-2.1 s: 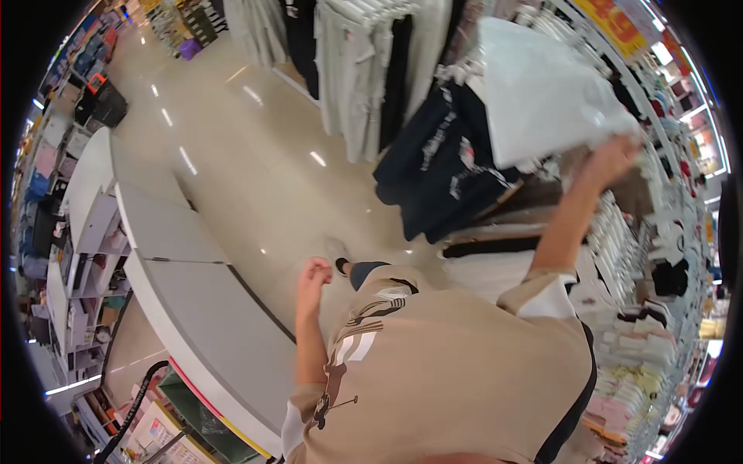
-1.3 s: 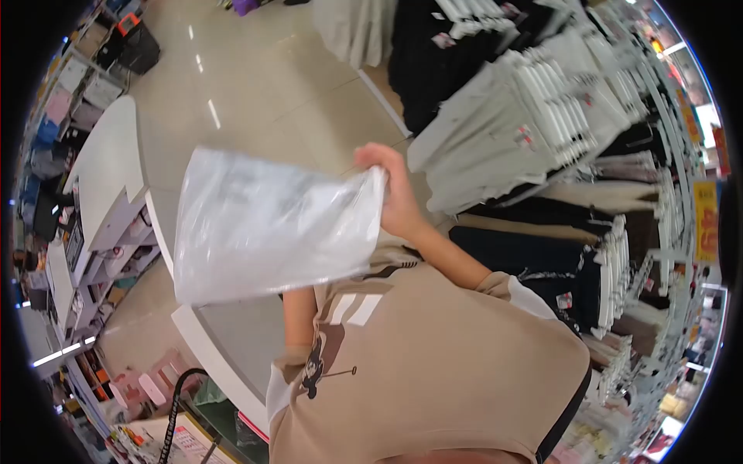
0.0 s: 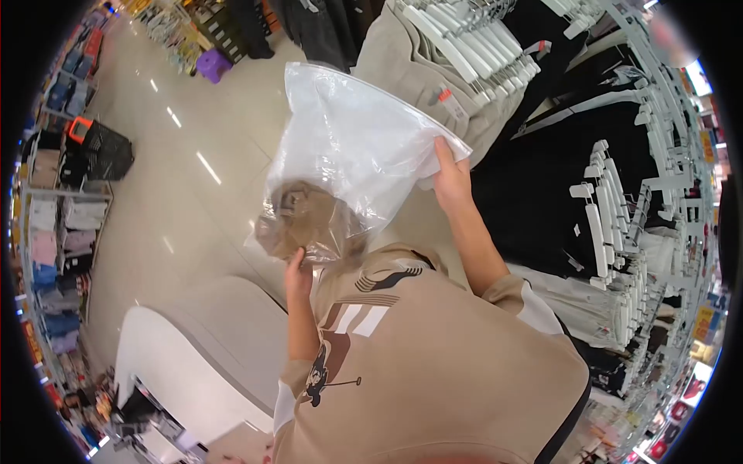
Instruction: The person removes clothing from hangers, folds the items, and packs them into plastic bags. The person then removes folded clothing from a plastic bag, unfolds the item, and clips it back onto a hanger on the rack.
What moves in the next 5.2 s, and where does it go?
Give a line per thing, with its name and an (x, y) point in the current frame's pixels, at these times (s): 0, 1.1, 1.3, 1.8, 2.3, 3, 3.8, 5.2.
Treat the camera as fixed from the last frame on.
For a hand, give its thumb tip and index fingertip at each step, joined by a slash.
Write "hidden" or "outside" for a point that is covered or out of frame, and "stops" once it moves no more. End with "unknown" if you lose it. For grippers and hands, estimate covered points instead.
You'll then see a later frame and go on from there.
translucent plastic zip bag: (346, 160) (332, 68) (332, 69) (298, 148) (325, 246) (426, 383) (521, 407) (574, 429)
brown trousers: (308, 223) (307, 48) (289, 59) (247, 89) (316, 205) (439, 382) (544, 410) (574, 445)
left hand: (296, 248)/(298, 236) (289, 43)/(287, 45) (285, 50)/(286, 51) (258, 86)/(261, 87) (315, 176)/(315, 178) (460, 370)/(462, 368) (516, 440)/(514, 442) (609, 416)/(608, 415)
right hand: (434, 138)/(429, 127) (371, 48)/(377, 43) (287, 41)/(295, 36) (257, 81)/(262, 83) (317, 326)/(319, 330) (409, 416)/(422, 418) unknown

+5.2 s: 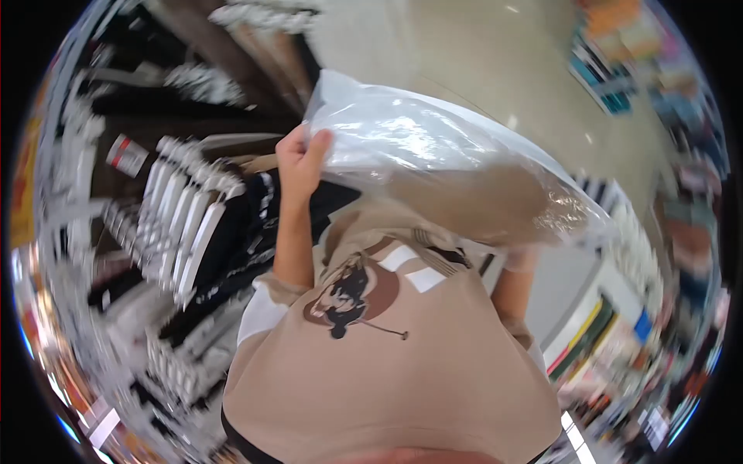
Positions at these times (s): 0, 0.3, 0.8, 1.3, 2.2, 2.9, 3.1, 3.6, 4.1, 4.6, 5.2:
translucent plastic zip bag: (447, 162) (376, 93) (165, 248) (184, 224) (161, 280) stops
brown trousers: (482, 206) (532, 79) (438, 120) (425, 155) (384, 157) (345, 391) (351, 410) (321, 437) (327, 451) outside outside
left hand: (332, 129)/(338, 126) (227, 138)/(222, 117) (81, 370)/(85, 385) (132, 253)/(117, 244) (211, 363)/(197, 363) (342, 409)/(331, 396) (345, 424)/(334, 413) (323, 434)/(316, 427) (338, 441)/(335, 435) (318, 449)/(314, 444) (272, 451)/(272, 444)
right hand: (540, 191)/(534, 180) (552, 70)/(544, 63) (435, 71)/(415, 74) (419, 116)/(404, 120) (360, 133)/(355, 143) (314, 367)/(305, 367) (328, 381)/(318, 379) (311, 442)/(300, 443) (316, 461)/(312, 460) outside outside

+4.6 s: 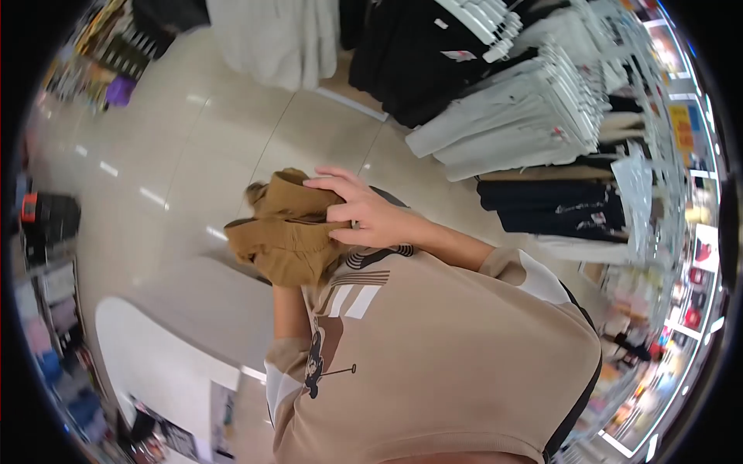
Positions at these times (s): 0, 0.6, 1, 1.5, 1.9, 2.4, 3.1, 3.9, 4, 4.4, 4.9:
brown trousers: (288, 230) (351, 146) (405, 53) (411, 33) (409, 34) (389, 38) (378, 15) (389, 9) (384, 16) outside outside
left hand: (298, 230)/(300, 217) (337, 127)/(346, 131) (365, 26)/(366, 29) outside (348, 9)/(355, 14) (328, 16)/(338, 17) (312, 21)/(324, 23) outside outside outside outside
right hand: (335, 235)/(339, 225) (389, 134)/(399, 133) (444, 79)/(445, 76) (454, 88)/(454, 85) (467, 81)/(466, 75) (457, 74)/(459, 76) (418, 39)/(414, 32) (400, 31)/(401, 28) (419, 34)/(417, 30) outside outside

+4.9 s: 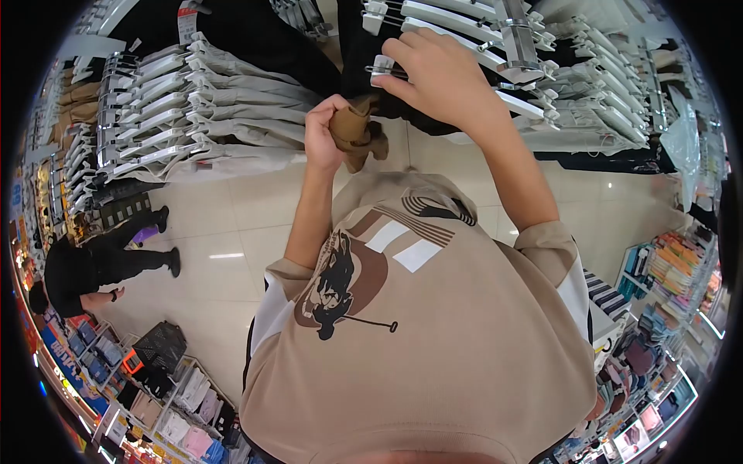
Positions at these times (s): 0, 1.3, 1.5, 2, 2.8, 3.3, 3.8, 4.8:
brown trousers: (355, 131) (386, 144) (375, 130) (371, 135) (439, 136) (434, 131) (448, 129) (464, 116)
white clip hanger: (488, 95) (486, 116) (460, 99) (448, 107) (444, 104) (431, 94) (444, 97) (470, 93)
left hand: (326, 110)/(346, 116) (334, 85)/(374, 78) (332, 83)/(362, 82) (330, 84)/(350, 85) (327, 87)/(344, 84) (320, 76)/(335, 78) (324, 75)/(334, 77) (506, 152)/(503, 132)
right hand: (381, 79)/(395, 54) (369, 110)/(383, 87) (413, 153)/(418, 136) (401, 128)/(401, 115) (532, 147)/(536, 144) (519, 164)/(523, 162) (525, 153)/(528, 154) (532, 165)/(537, 164)

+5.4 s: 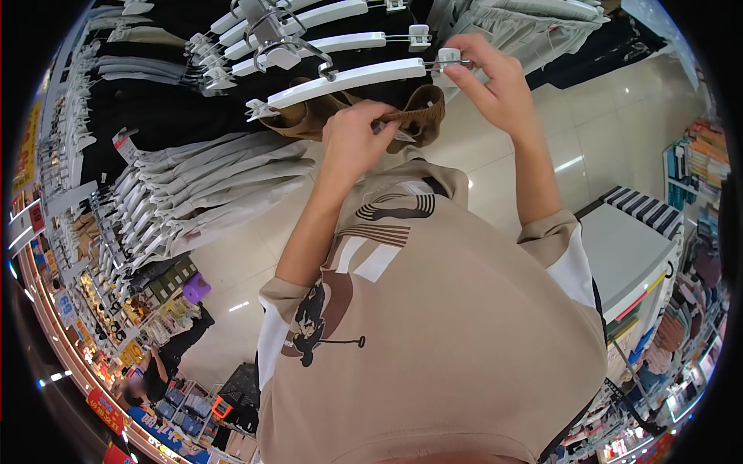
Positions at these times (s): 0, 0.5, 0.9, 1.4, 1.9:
brown trousers: (331, 114) (321, 115) (311, 114) (305, 114) (329, 108)
white clip hanger: (346, 80) (325, 85) (322, 84) (318, 86) (319, 79)
left hand: (395, 125)/(393, 114) (387, 129)/(396, 119) (377, 122)/(381, 110) (374, 110)/(371, 99) (372, 132)/(364, 103)
right hand: (447, 71)/(459, 51) (427, 104)/(443, 86) (423, 105)/(443, 90) (423, 99)/(428, 83) (676, 274)/(710, 206)

